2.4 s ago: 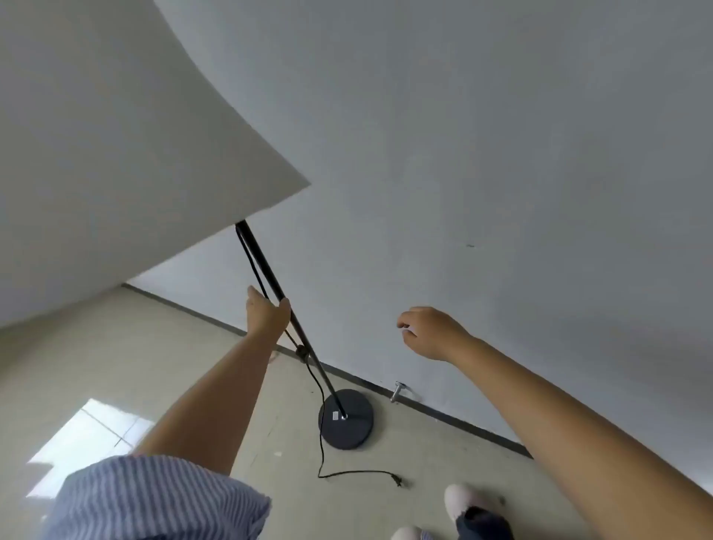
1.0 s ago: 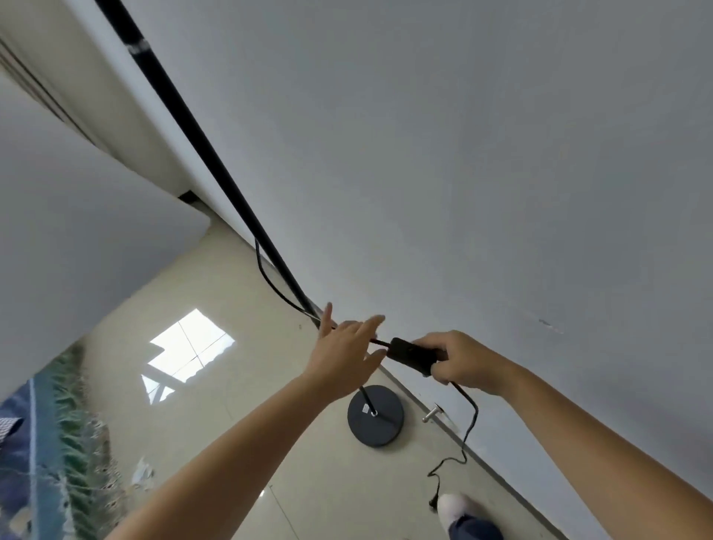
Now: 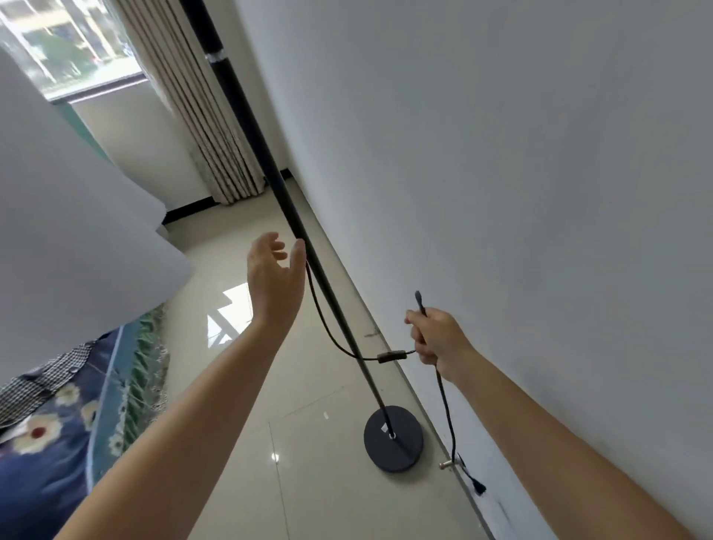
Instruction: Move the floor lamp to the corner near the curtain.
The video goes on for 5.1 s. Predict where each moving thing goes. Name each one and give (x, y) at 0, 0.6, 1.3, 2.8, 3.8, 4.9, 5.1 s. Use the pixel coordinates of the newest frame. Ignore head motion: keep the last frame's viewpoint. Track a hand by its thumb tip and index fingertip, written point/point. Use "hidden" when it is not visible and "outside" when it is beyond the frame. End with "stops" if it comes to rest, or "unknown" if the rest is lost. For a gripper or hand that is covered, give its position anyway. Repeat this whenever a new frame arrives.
black floor lamp with white shade: (292, 217) (247, 240) (110, 245) (129, 105) (169, 69) (199, 65) (203, 64)
black power cord with switch and plug: (414, 351) (304, 332) (171, 313) (151, 148) (181, 101) (208, 95) (212, 95)
left hand: (294, 239)/(275, 232) (207, 168)/(209, 174) (76, 201)/(72, 204) (113, 81)/(112, 81) (156, 48)/(154, 47) (187, 44)/(184, 44) (191, 42)/(187, 42)
right hand: (409, 318)/(408, 324) (288, 320)/(294, 319) (196, 306)/(191, 306) (163, 146)/(161, 142) (193, 102)/(189, 100) (210, 88)/(213, 93) (214, 88)/(218, 92)

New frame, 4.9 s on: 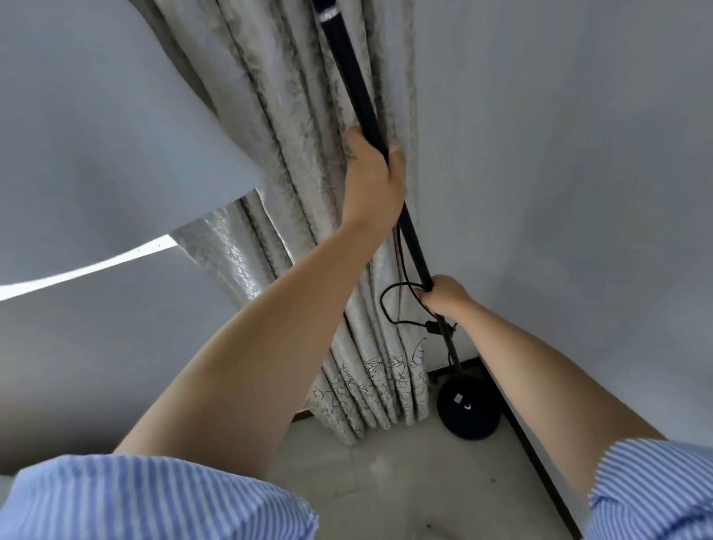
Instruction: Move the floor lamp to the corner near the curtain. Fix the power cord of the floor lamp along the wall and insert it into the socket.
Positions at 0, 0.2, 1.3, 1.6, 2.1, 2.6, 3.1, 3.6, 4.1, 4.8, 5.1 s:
black floor lamp with white shade: (407, 225) (423, 219) (530, 187) stops
black power cord with switch and plug: (401, 322) (414, 320) outside outside outside outside outside (589, 445) (557, 412) (569, 398) (580, 402)
left hand: (386, 140)/(362, 127) (413, 132)/(382, 119) (463, 486)/(484, 448) outside outside outside (564, 501)/(551, 532) (568, 428)/(553, 429) (529, 377)/(542, 379) (522, 368)/(528, 380) (544, 372)/(548, 380)
right hand: (410, 286)/(414, 301) (427, 288)/(431, 288) outside outside unknown

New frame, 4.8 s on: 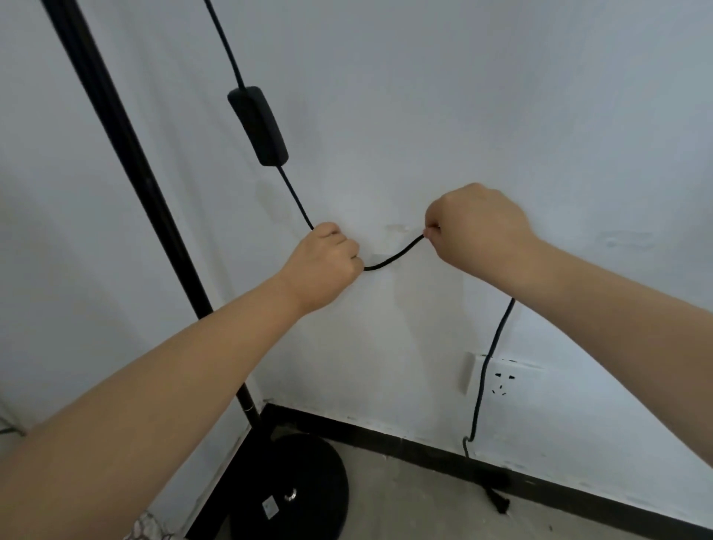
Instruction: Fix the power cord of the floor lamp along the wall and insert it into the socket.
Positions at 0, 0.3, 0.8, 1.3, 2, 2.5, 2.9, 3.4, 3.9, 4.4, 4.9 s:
black power cord with switch and plug: (392, 258) (407, 247) (441, 269) (563, 318) (601, 248) (661, 226) (687, 256) (628, 245) (613, 246) (605, 248) (609, 228)
left hand: (305, 294)/(326, 299) (336, 274)/(350, 272) (374, 255)/(373, 265) (477, 297)/(473, 305) (545, 270)/(547, 266) (608, 240)/(618, 226) (628, 238)/(641, 238) (662, 311)/(651, 338) (685, 336)/(656, 361) (709, 308)/(677, 332) (550, 340)/(549, 346)
right hand: (442, 219)/(436, 223) (455, 203)/(460, 210) (493, 266)/(508, 290) (626, 355)/(610, 364) (651, 224)/(661, 234) (686, 209)/(705, 210) outside outside (712, 381)/(708, 401) (686, 404)/(666, 406) (613, 415)/(601, 416)

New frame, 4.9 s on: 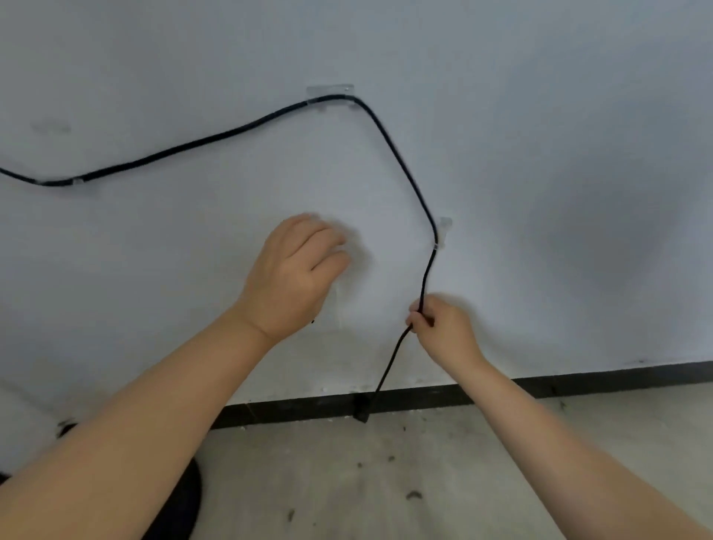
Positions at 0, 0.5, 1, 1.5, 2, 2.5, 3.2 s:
black power cord with switch and plug: (373, 117) (415, 290) (406, 312) (407, 314) (412, 309) (436, 306) (453, 312)
left hand: (315, 245)/(324, 255) (306, 408)/(306, 379) (315, 426)/(319, 439) (297, 387)/(303, 398) (317, 395)/(322, 409) (313, 374)/(296, 361) (309, 368)/(299, 372)
right hand: (412, 311)/(404, 316) (358, 357)/(351, 368) (355, 368)/(353, 372) (355, 358)/(351, 361) (355, 356)/(359, 357) (399, 363)/(396, 369) (391, 357)/(387, 362)

